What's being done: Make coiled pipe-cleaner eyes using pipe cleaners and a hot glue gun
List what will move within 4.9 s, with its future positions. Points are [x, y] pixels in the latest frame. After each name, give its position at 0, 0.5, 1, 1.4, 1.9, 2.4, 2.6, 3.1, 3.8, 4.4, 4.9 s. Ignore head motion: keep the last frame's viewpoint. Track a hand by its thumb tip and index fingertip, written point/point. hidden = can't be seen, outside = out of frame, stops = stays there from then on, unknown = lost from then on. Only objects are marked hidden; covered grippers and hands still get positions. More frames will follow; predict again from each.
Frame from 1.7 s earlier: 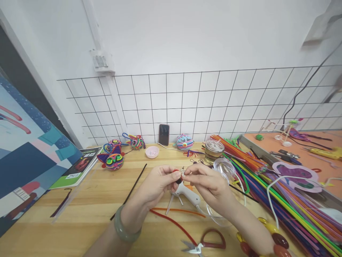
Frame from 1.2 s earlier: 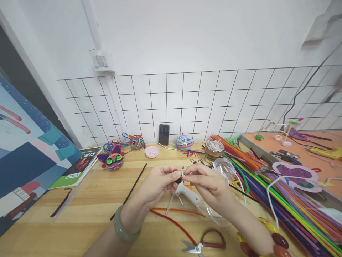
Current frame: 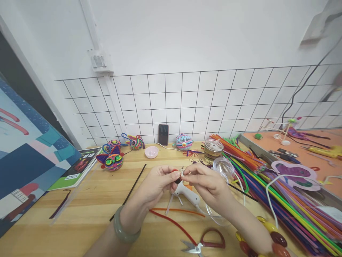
black, orange and red coiled pipe-cleaner eye: [178, 178] [178, 179] [178, 179] [178, 179] [178, 178] [178, 178] [178, 178] [178, 178] [180, 183] [181, 188] [180, 195]
left hand: [183, 173]/[181, 178] [183, 174]/[181, 178] [182, 173]/[181, 179] [183, 173]/[181, 178] [183, 173]/[181, 179] [183, 173]/[181, 178] [182, 173]/[181, 177] [182, 173]/[181, 178] [185, 178]/[185, 183] [188, 184]/[186, 190] [187, 193]/[186, 198]
right hand: [193, 181]/[179, 179] [193, 180]/[179, 180] [193, 180]/[179, 181] [193, 180]/[179, 181] [193, 180]/[180, 180] [193, 180]/[179, 180] [193, 180]/[179, 181] [192, 179]/[180, 180] [187, 181]/[183, 176] [186, 189]/[181, 182] [186, 197]/[177, 188]

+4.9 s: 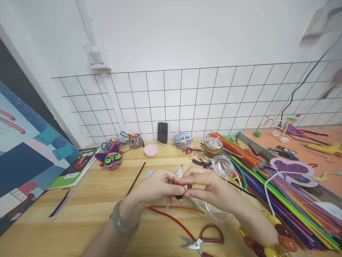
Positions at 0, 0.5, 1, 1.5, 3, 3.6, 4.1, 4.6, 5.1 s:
black, orange and red coiled pipe-cleaner eye: [180, 193] [180, 194] [184, 188] [183, 189] [187, 178] stops
left hand: [187, 191]/[185, 195] [187, 196]/[185, 198] [187, 190]/[187, 185] [187, 191]/[185, 173] [183, 176]/[181, 164] stops
right hand: [185, 194]/[176, 186] [184, 199]/[178, 195] [188, 191]/[181, 184] [187, 197]/[176, 185] [189, 184]/[186, 177] [189, 184]/[185, 177] [187, 185]/[184, 175] [188, 184]/[184, 178] [186, 183]/[181, 176]

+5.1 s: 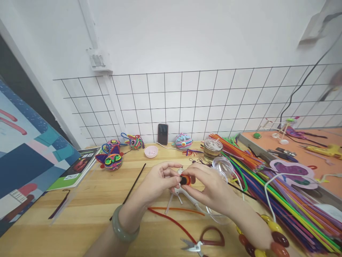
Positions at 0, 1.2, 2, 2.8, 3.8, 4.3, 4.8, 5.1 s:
black, orange and red coiled pipe-cleaner eye: [185, 180] [186, 182] [186, 181] [185, 181] [218, 163] [269, 152] [275, 151] [253, 155]
left hand: [183, 179]/[182, 168] [184, 177]/[183, 168] [181, 173]/[181, 166] [183, 177]/[182, 167] [180, 170]/[178, 162] [197, 190]/[195, 183] [189, 189]/[188, 188] [165, 178]/[156, 170]
right hand: [187, 185]/[182, 177] [187, 187]/[183, 182] [187, 187]/[182, 181] [187, 188]/[183, 182] [217, 168]/[214, 160] [279, 152]/[261, 148] [284, 147]/[265, 150] [261, 153]/[244, 154]

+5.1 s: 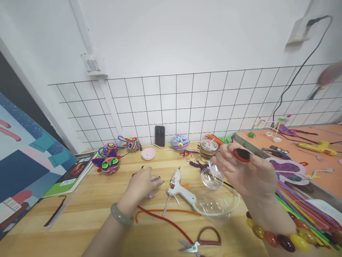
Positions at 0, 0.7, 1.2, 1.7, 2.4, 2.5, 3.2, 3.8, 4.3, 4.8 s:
black, orange and red coiled pipe-cleaner eye: [242, 155] [195, 176] [187, 185] [188, 179] [185, 177] stops
clear plastic ball wrapped with blue and purple pipe cleaners: [152, 188] [168, 175] [167, 169] [170, 172] [173, 172] stops
left hand: [162, 180]/[153, 173] [173, 182]/[167, 159] [168, 164]/[167, 155] [177, 181]/[171, 156] [182, 183]/[172, 156] stops
right hand: [249, 153]/[234, 154] [198, 180]/[192, 173] [189, 189]/[183, 182] [189, 184]/[185, 174] [188, 184]/[183, 172] [188, 184]/[183, 172] stops

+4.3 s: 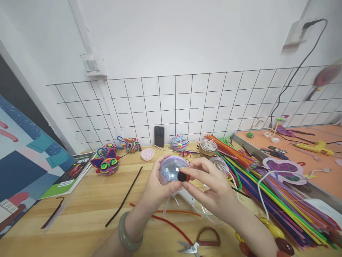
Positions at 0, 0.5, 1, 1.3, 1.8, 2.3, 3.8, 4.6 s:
left hand: [181, 182]/[171, 156] [180, 182]/[170, 157] [179, 182]/[170, 156] [180, 186]/[171, 156] [176, 177]/[170, 157] [177, 176]/[169, 155] [174, 170]/[168, 157] [176, 171]/[167, 156]
right hand: [188, 184]/[180, 171] [188, 183]/[180, 171] [188, 184]/[180, 172] [189, 184]/[181, 172] [187, 183]/[180, 172] [188, 182]/[181, 171] [185, 182]/[180, 163] [189, 180]/[183, 176]

